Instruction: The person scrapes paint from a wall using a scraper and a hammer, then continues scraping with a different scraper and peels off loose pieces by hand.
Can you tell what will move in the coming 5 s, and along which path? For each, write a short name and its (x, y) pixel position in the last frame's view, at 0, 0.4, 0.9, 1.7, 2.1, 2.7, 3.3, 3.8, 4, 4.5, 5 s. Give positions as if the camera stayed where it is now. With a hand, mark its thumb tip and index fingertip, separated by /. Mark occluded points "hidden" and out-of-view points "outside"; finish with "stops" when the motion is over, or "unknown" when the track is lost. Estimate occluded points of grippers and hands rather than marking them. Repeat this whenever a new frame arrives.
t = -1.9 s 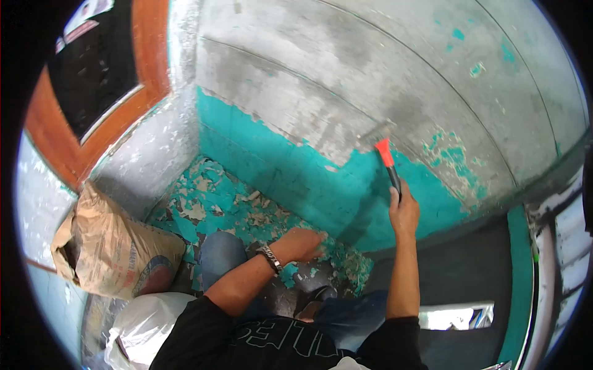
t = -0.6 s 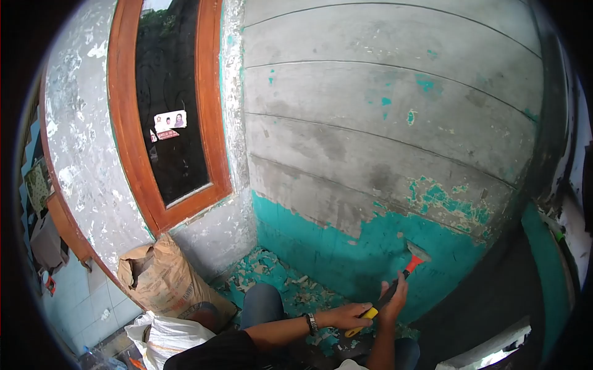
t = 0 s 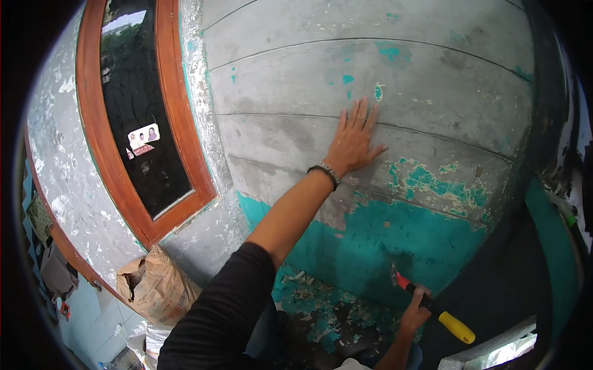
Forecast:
long scraper with red neck and black and yellow handle: (428, 303) (429, 300) (430, 290) (447, 236) (418, 185) (412, 184) (405, 184) (380, 176) (406, 181) (391, 169) (387, 171)
left hand: (383, 149)/(374, 108) (376, 162)/(364, 128) (328, 206)/(319, 179) (326, 245)/(327, 237) (335, 279)/(340, 266) (330, 286)/(335, 273) (320, 288)/(327, 272) (320, 289)/(327, 272) (310, 284)/(316, 267) (322, 287)/(328, 271) (322, 289)/(330, 272)
right hand: (418, 289)/(416, 285) (419, 289)/(419, 285) (420, 285)/(416, 281) (436, 227)/(437, 231) (401, 172)/(404, 187) (395, 167)/(395, 184) (394, 168)/(392, 182) (369, 165)/(370, 177) (392, 164)/(391, 176) (375, 155)/(377, 172) (372, 158)/(373, 172)

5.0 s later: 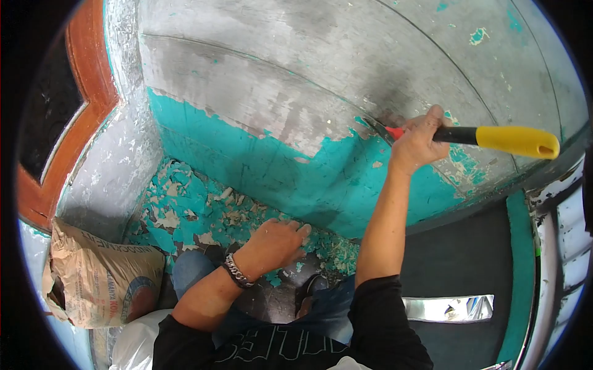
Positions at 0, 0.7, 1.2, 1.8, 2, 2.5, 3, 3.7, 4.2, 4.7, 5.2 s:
long scraper with red neck and black and yellow handle: (450, 135) (453, 178) (348, 231) (351, 199) (353, 200) (350, 196) (331, 191) (324, 189) (327, 190) (330, 185) (329, 193)
left hand: (300, 250)/(308, 226) (343, 232)/(342, 215) (344, 182)/(349, 193) (357, 162)/(349, 160) (359, 163)/(353, 162) (356, 153)/(347, 154) (358, 161)/(345, 157) (353, 156)/(339, 153) (355, 157)/(342, 153) (358, 152)/(345, 149) (360, 159)/(345, 157)
right hand: (435, 103)/(422, 119) (439, 156)/(432, 159) (355, 248)/(363, 226) (349, 228)/(345, 232) (353, 225)/(349, 231) (350, 220)/(346, 231) (319, 223)/(305, 231) (306, 221)/(294, 227) (311, 222)/(299, 230) (315, 220)/(300, 231) (316, 227)/(301, 237)

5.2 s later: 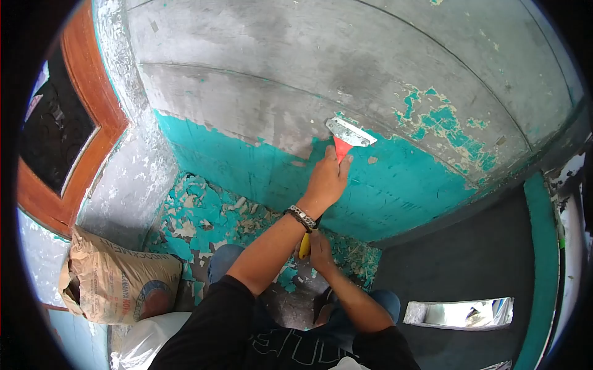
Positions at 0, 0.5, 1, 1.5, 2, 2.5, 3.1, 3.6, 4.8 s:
long scraper with red neck and black and yellow handle: (323, 194) (326, 192) (323, 193) (320, 192) (315, 188) (325, 195) (325, 195) (326, 200) (353, 202)
left hand: (350, 155)/(336, 156) (351, 153)/(338, 153) (350, 152)/(338, 148) (349, 151)/(337, 145) (346, 150)/(335, 144) (342, 161)/(337, 158) (340, 162)/(335, 161) (342, 173)/(335, 171) (361, 175)/(354, 176)
right hand: (314, 230)/(301, 240) (316, 225)/(306, 236) (313, 224)/(303, 236) (309, 223)/(298, 234) (302, 215)/(293, 223) (319, 224)/(308, 235) (319, 224)/(308, 237) (318, 229)/(307, 241) (350, 230)/(345, 242)

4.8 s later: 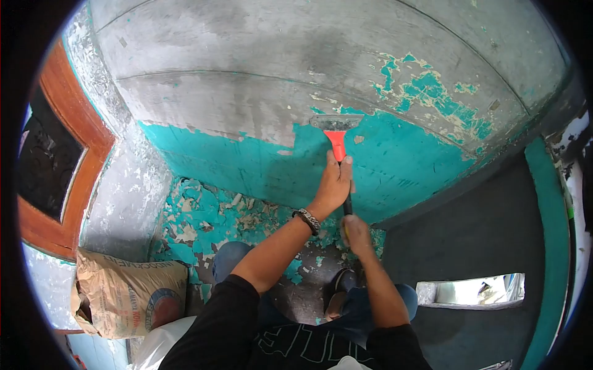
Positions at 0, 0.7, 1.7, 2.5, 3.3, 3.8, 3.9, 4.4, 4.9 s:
long scraper with red neck and black and yellow handle: (345, 185) (369, 192) (374, 185) (382, 184) (369, 181) (367, 180) (370, 182) (370, 182) (367, 177)
left hand: (349, 157)/(342, 158) (366, 158)/(362, 161) (364, 161)/(367, 170) (374, 160)/(377, 173) (357, 156)/(358, 161) (356, 157)/(359, 164) (357, 157)/(360, 165) (357, 156)/(360, 163) (351, 149)/(354, 158)
right hand: (346, 215)/(343, 227) (379, 224)/(380, 234) (401, 221)/(399, 220) (410, 219)/(405, 226) (399, 214)/(398, 222) (401, 216)/(401, 223) (401, 217)/(401, 225) (404, 217)/(406, 225) (400, 210)/(403, 221)

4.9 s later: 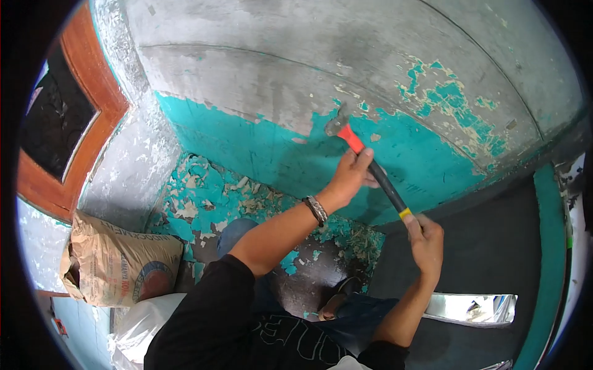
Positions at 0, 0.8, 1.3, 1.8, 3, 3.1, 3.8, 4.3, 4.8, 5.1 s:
long scraper with red neck and black and yellow handle: (379, 175) (405, 180) (407, 125) (397, 102) (388, 93) (388, 94) (386, 95) (389, 97) (365, 103) (367, 97)
left hand: (367, 146)/(369, 155) (385, 146)/(393, 160) (373, 105)/(406, 119) (361, 94)/(396, 105) (357, 217)/(356, 197) (357, 218)/(355, 198) (356, 214)/(354, 196) stops
right hand: (408, 213)/(408, 225) (447, 243)/(449, 220) (440, 109)/(430, 128) (406, 48)/(408, 90) (417, 45)/(423, 96) (417, 46)/(422, 94) (408, 50)/(409, 90) (415, 52)/(416, 97) (402, 62)/(403, 103) (387, 53)/(396, 98)

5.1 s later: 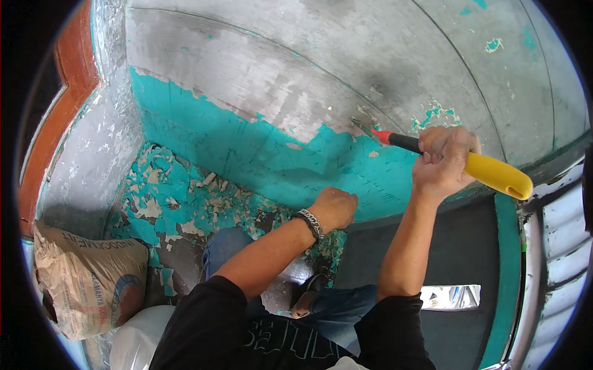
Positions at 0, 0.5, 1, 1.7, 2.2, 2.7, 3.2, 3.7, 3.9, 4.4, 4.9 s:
long scraper with red neck and black and yellow handle: (430, 150) (407, 153) (393, 148) (383, 153) (386, 153) (383, 158) (378, 163) (364, 162) (362, 162) (453, 171) (475, 161)
left hand: (351, 221)/(347, 203) (350, 219)/(345, 203) (350, 219)/(345, 202) (348, 219)/(343, 204) (348, 218)/(343, 206) (346, 218)/(342, 207) (344, 219)/(340, 210) (341, 219)/(339, 214) (342, 220)/(340, 215) (348, 221)/(344, 205) (347, 222)/(343, 206)
right hand: (459, 126)/(450, 157) (435, 131)/(423, 161) (420, 123)/(409, 150) (399, 132)/(395, 153) (407, 136)/(401, 154) (394, 135)/(391, 152) (385, 146)/(377, 164) (367, 145)/(367, 154) (363, 148)/(365, 155) (484, 159)/(476, 181) (504, 143)/(492, 164)

